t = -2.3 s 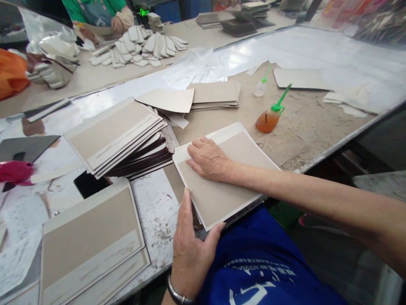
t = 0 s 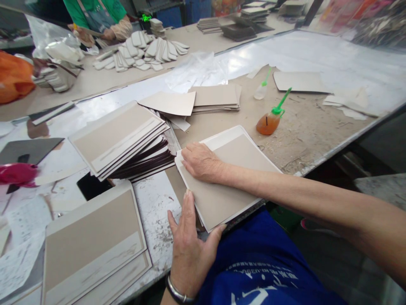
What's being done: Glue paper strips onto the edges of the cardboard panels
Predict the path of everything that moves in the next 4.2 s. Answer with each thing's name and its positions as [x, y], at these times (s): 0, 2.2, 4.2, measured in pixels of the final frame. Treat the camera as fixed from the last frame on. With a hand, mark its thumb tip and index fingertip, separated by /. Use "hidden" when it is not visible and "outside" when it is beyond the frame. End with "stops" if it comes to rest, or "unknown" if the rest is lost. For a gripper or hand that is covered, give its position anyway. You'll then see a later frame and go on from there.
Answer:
amber glue bottle with green nozzle: [268, 123] [268, 123] [278, 122]
left hand: [217, 223]/[192, 194] [215, 222]/[217, 202] unknown
right hand: [183, 161]/[184, 159] [213, 190]/[209, 164] [270, 126]/[280, 119]

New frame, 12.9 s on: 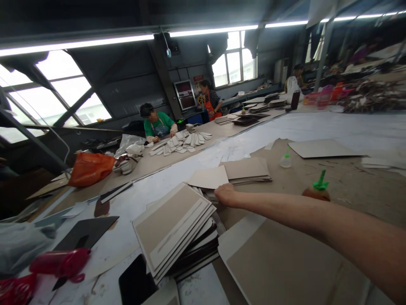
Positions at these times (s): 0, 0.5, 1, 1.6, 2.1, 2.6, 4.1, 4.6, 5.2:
white paper strip: hidden [220, 198] [232, 207] [239, 221] [237, 208] [292, 188] outside [322, 283] [308, 284]

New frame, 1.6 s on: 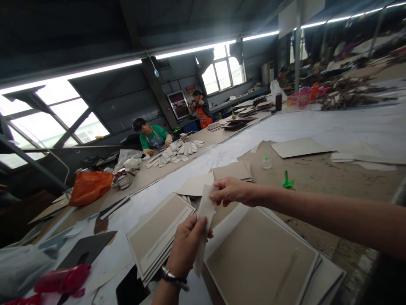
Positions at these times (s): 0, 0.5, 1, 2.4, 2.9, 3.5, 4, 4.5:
white paper strip: [204, 222] [209, 212] [237, 192] [277, 296] [270, 266] [258, 268] [259, 266] outside
left hand: [207, 216]/[209, 231] [205, 203]/[206, 212] [240, 212]/[235, 200] outside unknown
right hand: [210, 198]/[214, 199] [206, 179]/[218, 179] [229, 182]/[243, 192] [293, 251]/[307, 254] [291, 247]/[297, 253] [284, 240]/[290, 241] [288, 238]/[286, 242] [313, 261]/[310, 269]

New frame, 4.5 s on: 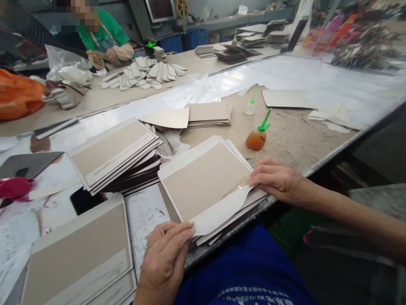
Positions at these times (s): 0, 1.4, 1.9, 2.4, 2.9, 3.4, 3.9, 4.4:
white paper strip: [220, 211] [218, 197] [213, 194] [212, 188] [216, 199] [217, 201] stops
left hand: [186, 243]/[194, 233] [176, 226]/[176, 222] [184, 215]/[180, 216] [176, 219]/[184, 209] [180, 234]/[189, 221] [182, 238]/[194, 225] [182, 240]/[194, 226] [184, 243]/[196, 228]
right hand: [257, 184]/[252, 189] [255, 173]/[254, 177] [247, 173]/[248, 176] [250, 169]/[247, 176] [254, 180]/[248, 183] [258, 181]/[247, 181] stops

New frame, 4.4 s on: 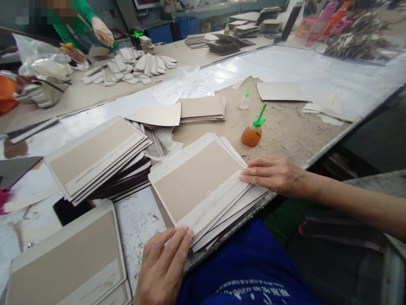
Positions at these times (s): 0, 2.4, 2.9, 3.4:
right hand: [256, 181]/[242, 181] [241, 177]/[251, 174] stops

